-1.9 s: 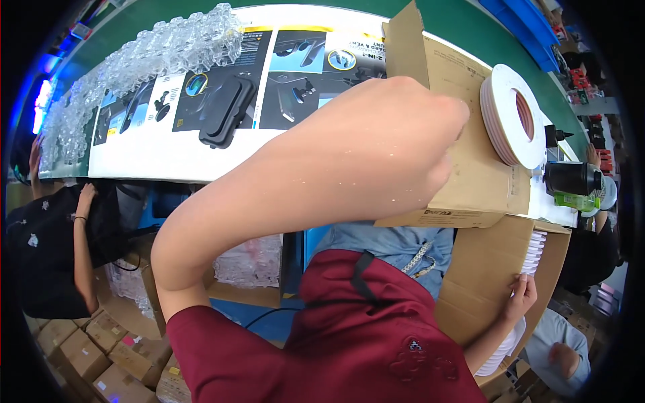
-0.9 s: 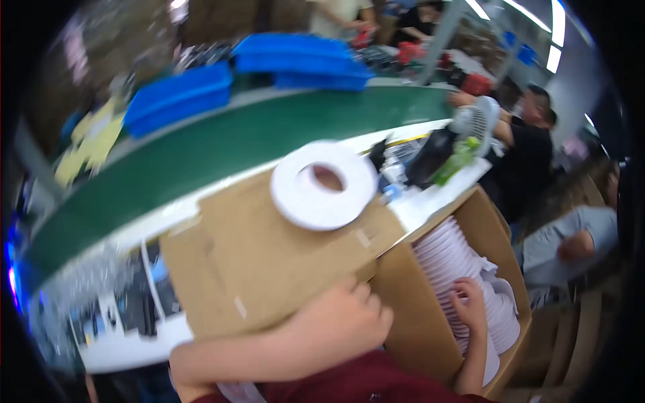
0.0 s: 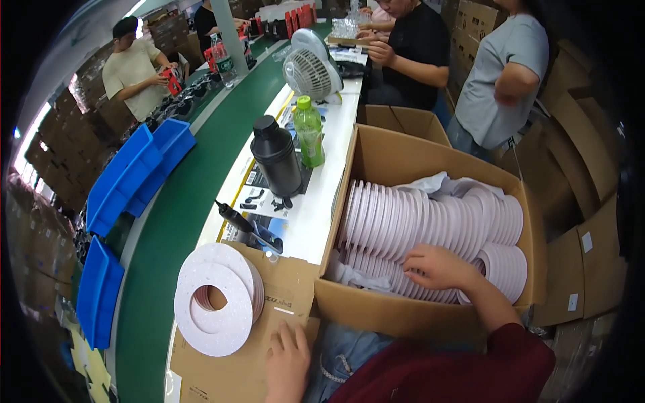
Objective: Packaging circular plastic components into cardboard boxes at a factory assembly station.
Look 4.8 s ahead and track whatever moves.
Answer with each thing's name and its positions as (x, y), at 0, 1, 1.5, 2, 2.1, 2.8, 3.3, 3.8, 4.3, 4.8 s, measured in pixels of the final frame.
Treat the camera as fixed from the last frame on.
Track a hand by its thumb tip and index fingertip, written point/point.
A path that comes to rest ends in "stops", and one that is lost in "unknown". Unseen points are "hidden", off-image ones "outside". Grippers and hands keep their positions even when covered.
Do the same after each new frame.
white plastic ring: (482, 279) (482, 279) (482, 279) (482, 279) (482, 279) (488, 275) (461, 213) (396, 255) (380, 244) (354, 217)
white plastic ring: hidden hidden hidden hidden hidden (490, 273) (459, 203) (399, 242) (406, 224) (429, 204)
left hand: (308, 354)/(297, 327) outside (304, 375)/(298, 372) (412, 302)/(406, 296) (420, 297)/(400, 290) (421, 297)/(401, 291) (421, 276)/(417, 243) (416, 271)/(404, 245) (407, 245)/(380, 220) (340, 213)/(334, 182)
right hand: (411, 277)/(410, 272) (413, 273)/(415, 273) (416, 277)/(420, 272) (445, 223)/(446, 219) (467, 219)/(469, 216) (496, 255)/(504, 236) (470, 208)/(481, 188) (409, 237)/(405, 222) (427, 220)/(425, 203) (458, 206)/(453, 186)

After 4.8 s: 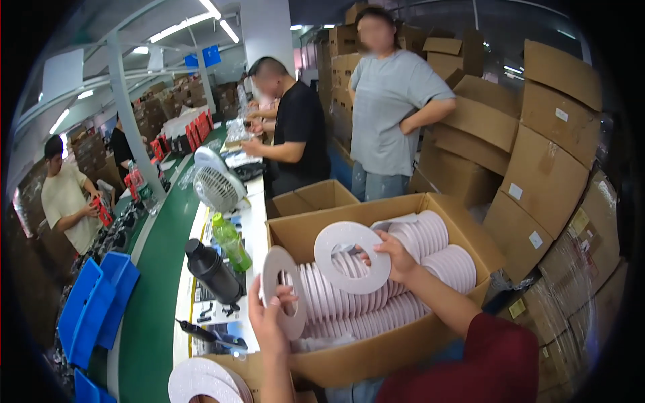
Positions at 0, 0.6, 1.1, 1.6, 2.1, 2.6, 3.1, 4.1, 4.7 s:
white plastic ring: (283, 293) (283, 275) (292, 285) (299, 291) (305, 292) (312, 298) (310, 294) (296, 299) (319, 288)
white plastic ring: (353, 257) (355, 252) (364, 235) (364, 215) (372, 212) (356, 249) (353, 263) (336, 255) (324, 288)
left hand: (278, 295)/(265, 274) (247, 296)/(249, 269) (286, 291)/(285, 288) (301, 297)/(301, 296) (309, 294)/(311, 295) (314, 298)/(302, 282) (316, 299)/(287, 272) (288, 296)/(263, 272) (298, 294)/(272, 279)
right hand: (376, 246)/(367, 233) (380, 245)/(370, 232) (380, 247)/(371, 232) (379, 241)/(372, 233) (386, 243)/(380, 230) (388, 255)/(374, 246) (385, 259)/(376, 249) (362, 253)/(350, 247) (358, 252)/(331, 266)

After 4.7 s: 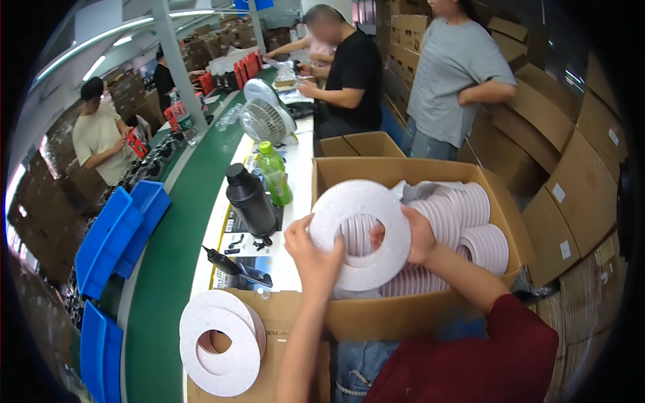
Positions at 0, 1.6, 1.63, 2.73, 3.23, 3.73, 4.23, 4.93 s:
white plastic ring: (360, 235) (211, 359) (210, 359) (208, 354) stops
white plastic ring: (363, 237) (222, 352) (221, 352) hidden hidden hidden hidden hidden
left hand: (335, 239)/(311, 219) (198, 360)/(172, 350) (196, 369)/(170, 358) outside outside outside outside outside
right hand: (403, 206)/(374, 216) (386, 252)/(382, 258) (386, 255)/(382, 261) (385, 302)/(379, 301) (335, 396)/outside (320, 387)/(299, 396) (313, 383)/(295, 391) (335, 395)/(316, 394)

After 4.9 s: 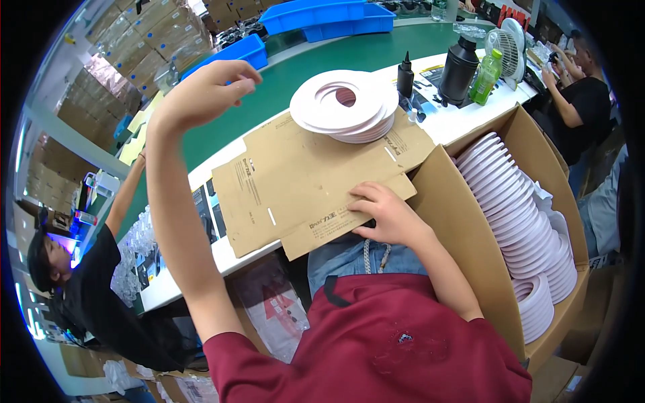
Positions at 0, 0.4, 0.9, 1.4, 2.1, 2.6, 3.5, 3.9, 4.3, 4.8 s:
small craft knife: hidden (186, 124) (186, 124) (227, 188) (443, 93) (456, 94) (395, 117) (395, 118) (394, 123) (390, 124)
left hand: (249, 85)/(252, 85) (345, 105)/(333, 109) (308, 149)/(304, 136) (223, 200)/(217, 201) (416, 158)/(414, 145) (435, 178)/(436, 154) (387, 221)/(384, 212) (386, 218)/(382, 211) (387, 216)/(383, 208) (384, 215)/(382, 202)
right hand: (361, 228)/(355, 209) (396, 204)/(399, 197) (460, 178)/(464, 179) (455, 182)/(457, 180) (432, 177)/(428, 157) (452, 167)/(445, 160) (417, 182)/(407, 167) (418, 179)/(410, 166) (413, 185)/(410, 172) (407, 189)/(401, 173)

